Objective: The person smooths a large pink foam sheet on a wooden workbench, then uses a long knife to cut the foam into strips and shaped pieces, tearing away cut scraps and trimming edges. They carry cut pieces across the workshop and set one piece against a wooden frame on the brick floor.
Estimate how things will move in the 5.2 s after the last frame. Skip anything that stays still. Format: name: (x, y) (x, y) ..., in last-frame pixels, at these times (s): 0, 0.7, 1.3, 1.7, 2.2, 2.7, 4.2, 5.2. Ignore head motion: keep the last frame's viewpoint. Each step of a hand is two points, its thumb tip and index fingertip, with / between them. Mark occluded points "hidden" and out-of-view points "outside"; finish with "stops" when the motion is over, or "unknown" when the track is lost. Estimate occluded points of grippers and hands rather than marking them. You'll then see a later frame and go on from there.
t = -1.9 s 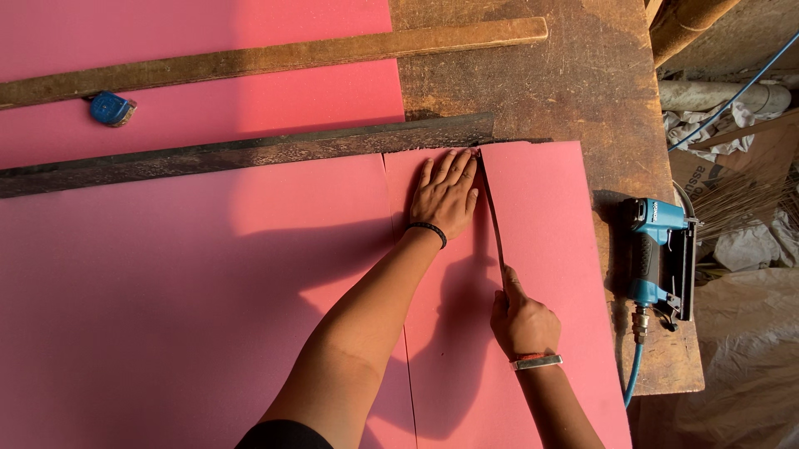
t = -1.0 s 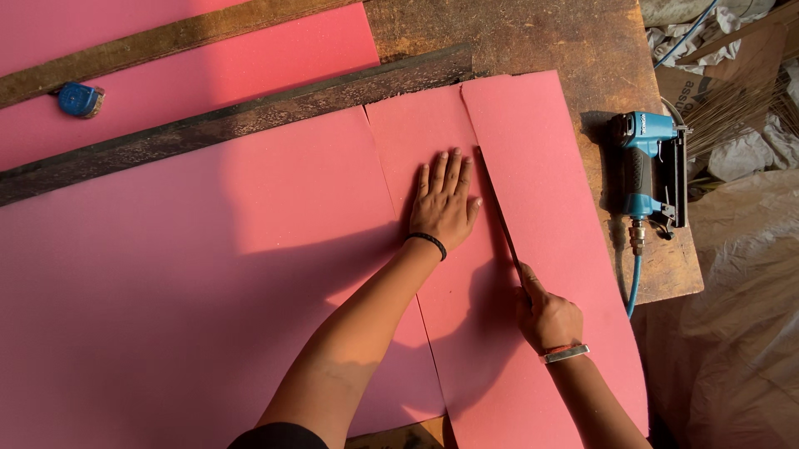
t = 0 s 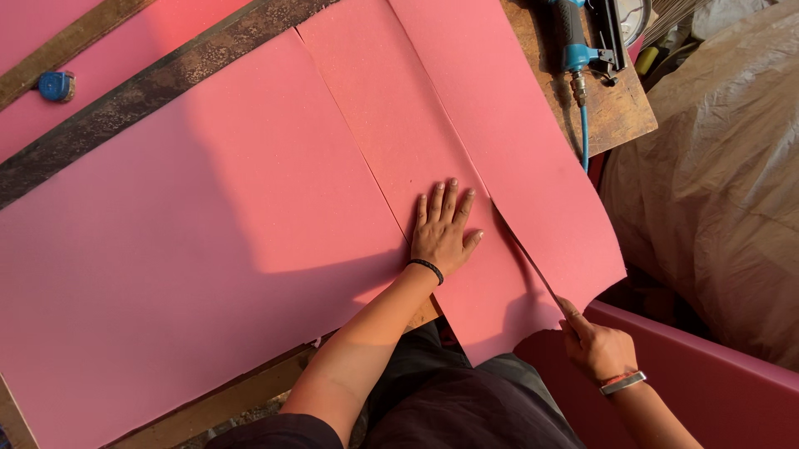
long knife blade: (532, 262) (597, 221) (530, 93) (610, 118) (613, 149) (542, 150) (565, 181) (584, 170)
L-shaped pink foam piece: (524, 150) (524, 150) (510, 143) (567, 145) (530, 153) (506, 166) (509, 148) (531, 152)
left hand: (480, 232)/(468, 187) (485, 247)/(495, 217) (483, 247)/(491, 219) (483, 250)/(487, 222) (402, 102)/(410, 74) (426, 168)/(443, 142) (465, 235)/(484, 226) (420, 132)/(410, 90)
right hand: (562, 323)/(556, 293) (596, 298)/(605, 278) (560, 150)/(558, 143) (614, 187)/(618, 183) (610, 213)/(612, 206) (546, 219)/(544, 212) (572, 249)/(573, 244) (573, 241)/(576, 230)

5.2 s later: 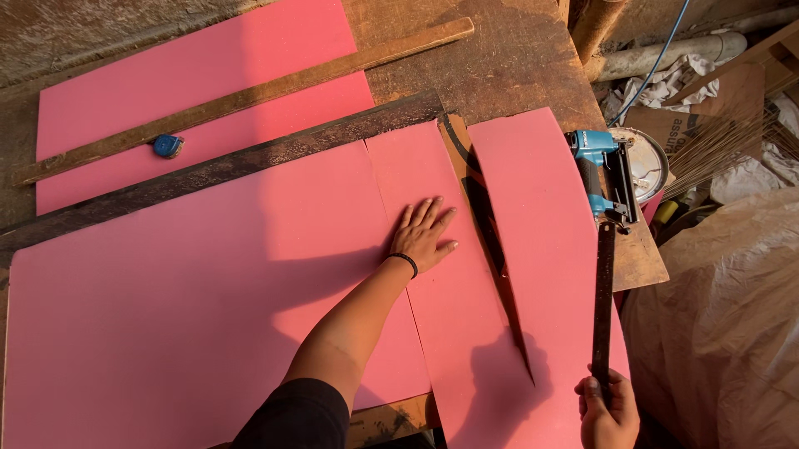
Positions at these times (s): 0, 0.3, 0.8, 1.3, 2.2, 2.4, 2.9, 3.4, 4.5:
long knife blade: (603, 309) (514, 291) (488, 345) (477, 350) (471, 351) (472, 350) (479, 348) (500, 341) (609, 315)
L-shaped pink foam piece: (553, 281) (552, 276) (538, 274) (537, 277) (537, 276) (537, 276) (538, 275) (538, 277) (539, 309)
left hand: (454, 242)/(451, 206) (457, 262)/(446, 224) (425, 386)/(421, 395) (439, 382)/(436, 398) (439, 380)/(437, 392) (439, 380)/(437, 392) (439, 381)/(436, 392) (440, 383)/(435, 395) (456, 405)/(445, 410)
right hand: (588, 379)/(592, 367) (559, 361)/(542, 352) (549, 343)/(546, 334) (531, 343)/(527, 336) (510, 344)/(503, 335) (514, 342)/(510, 333) (517, 341)/(516, 334) (536, 331)/(533, 325) (581, 342)/(573, 328)

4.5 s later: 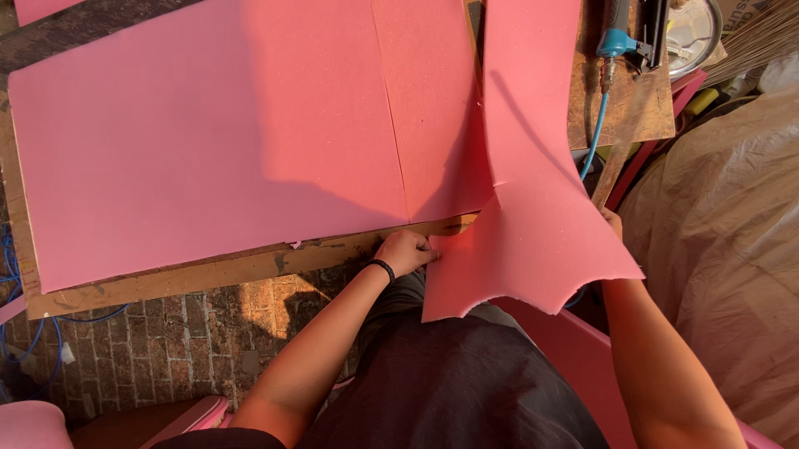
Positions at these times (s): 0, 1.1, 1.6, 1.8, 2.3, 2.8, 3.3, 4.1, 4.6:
long knife blade: (609, 177) (665, 158) (489, 48) (491, 67) (191, 135) (246, 142) (267, 104) (268, 151) (292, 225)
L-shaped pink foam piece: (537, 168) (559, 167) (466, 112) (434, 94) (127, 131) (177, 204) (170, 203) (158, 191) (161, 212)
left hand: (438, 255)/(428, 260) (476, 237)/(481, 208) (382, 223)/(382, 226) (346, 239)/(349, 239) (202, 281)/(239, 260) (147, 278)/(154, 268) (74, 271)/(80, 262) (83, 230)/(85, 219) (78, 222)/(56, 205)
right hand: (573, 202)/(569, 192) (611, 230)/(604, 218) (464, 152)/(459, 136) (433, 84)/(437, 66) (159, 168)/(165, 164) (239, 216)/(248, 198) (258, 167)/(266, 155) (247, 182)/(257, 168) (272, 240)/(275, 221)

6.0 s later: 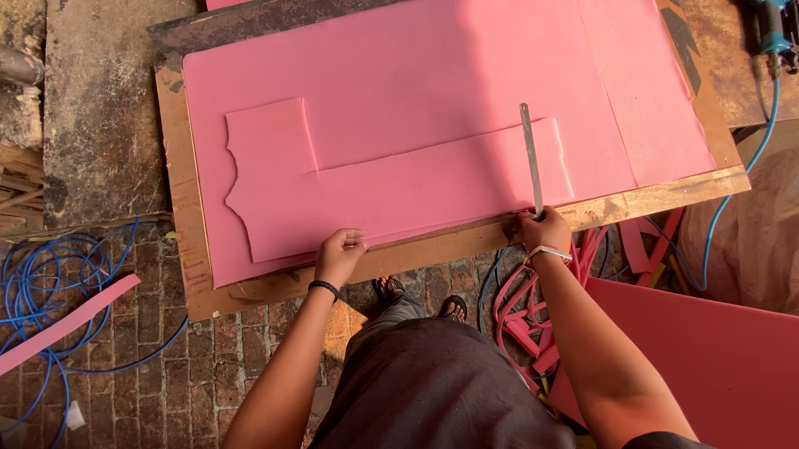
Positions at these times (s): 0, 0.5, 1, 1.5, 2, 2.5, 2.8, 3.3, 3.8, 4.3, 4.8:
long knife blade: (532, 162) (646, 191) (571, 136) (571, 104) (332, 225) (319, 241) (354, 232) (397, 222) (472, 201) (538, 186) (544, 107)
L-shaped pink foam piece: (381, 197) (381, 199) (387, 189) (400, 178) (388, 170) (380, 176) (386, 172) (389, 176) (391, 186) stops
thin pink foam strip: hidden hidden hidden hidden hidden hidden (380, 238) (418, 235) (418, 235) (418, 235) (414, 243)
left hand: (366, 244)/(363, 236) (383, 248)/(380, 225) (349, 232)/(362, 218) (361, 230)/(352, 207) (290, 250)/(280, 255) (285, 254)/(284, 257) (287, 258)/(289, 263) (319, 233)/(306, 229) (367, 211)/(336, 200) (427, 205)/(391, 182) (425, 232)/(417, 228)
right hand: (522, 212)/(528, 212) (590, 225)/(582, 235) (551, 183)/(561, 184) (580, 151)/(581, 145) (378, 207)/(372, 203) (348, 222)/(344, 220) (384, 215)/(380, 213) (437, 202)/(432, 201) (522, 176)/(515, 177) (599, 163)/(588, 163) (596, 117)/(596, 106)

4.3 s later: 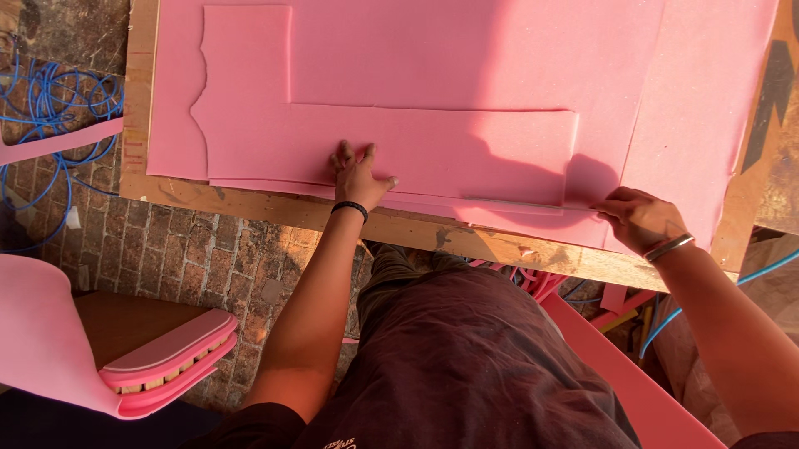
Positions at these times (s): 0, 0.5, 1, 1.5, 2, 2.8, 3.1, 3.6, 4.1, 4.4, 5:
long knife blade: (537, 203) (588, 117) (590, 99) (590, 99) hidden hidden hidden hidden hidden hidden hidden
thin pink foam strip: (399, 198) (392, 204) (400, 204) (404, 194) (434, 216) (445, 222) (445, 223) (445, 222) (440, 223) (440, 223) (451, 234)
left hand: (397, 182)/(370, 140) (383, 209)/(378, 202) (367, 210)/(365, 201) (283, 197)/(285, 194) (262, 191)/(267, 183) (253, 187)/(253, 188) (256, 188)/(252, 187) (254, 191)/(252, 196) (253, 189)/(253, 191) (253, 190)/(255, 196) (283, 201)/(285, 196)
right hand: (604, 215)/(594, 208) (629, 162)/(636, 149) (407, 190)/(407, 183) (421, 194)/(428, 182) (280, 194)/(284, 182) (282, 194)/(295, 191) (279, 192)/(294, 190) (277, 197)/(295, 195) (278, 192)/(296, 192) (279, 196)/(294, 194) (312, 207)/(329, 206)

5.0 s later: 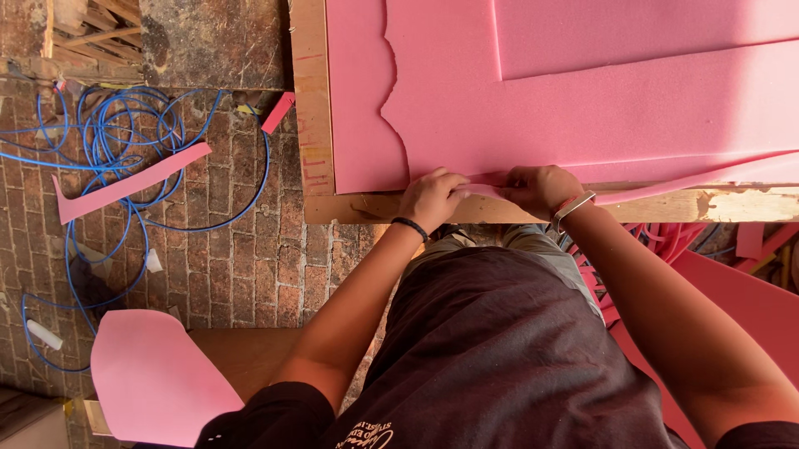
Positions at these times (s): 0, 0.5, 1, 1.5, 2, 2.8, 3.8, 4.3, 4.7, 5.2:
thin pink foam strip: (618, 197) (621, 199) (612, 199) (619, 201) (635, 207) (581, 201) (597, 205) (603, 201) (633, 203) (660, 201)
left hand: (466, 191)/(463, 185) (477, 190)/(463, 191) (482, 192)/(461, 188) (483, 191)/(463, 189) (508, 195)/(501, 191) (538, 195)/(530, 192) (568, 197)/(553, 193) (583, 200)/(568, 195) (616, 201)/(601, 195) (638, 205)/(617, 195)
right hand: (501, 191)/(512, 187) (504, 191)/(511, 191) (505, 182)/(512, 177) (509, 189)/(518, 183) (533, 190)/(542, 186) (565, 196)/(582, 191) (606, 203)/(617, 202) (624, 203)/(636, 194) (653, 207)/(667, 201) (698, 208)/(703, 202)

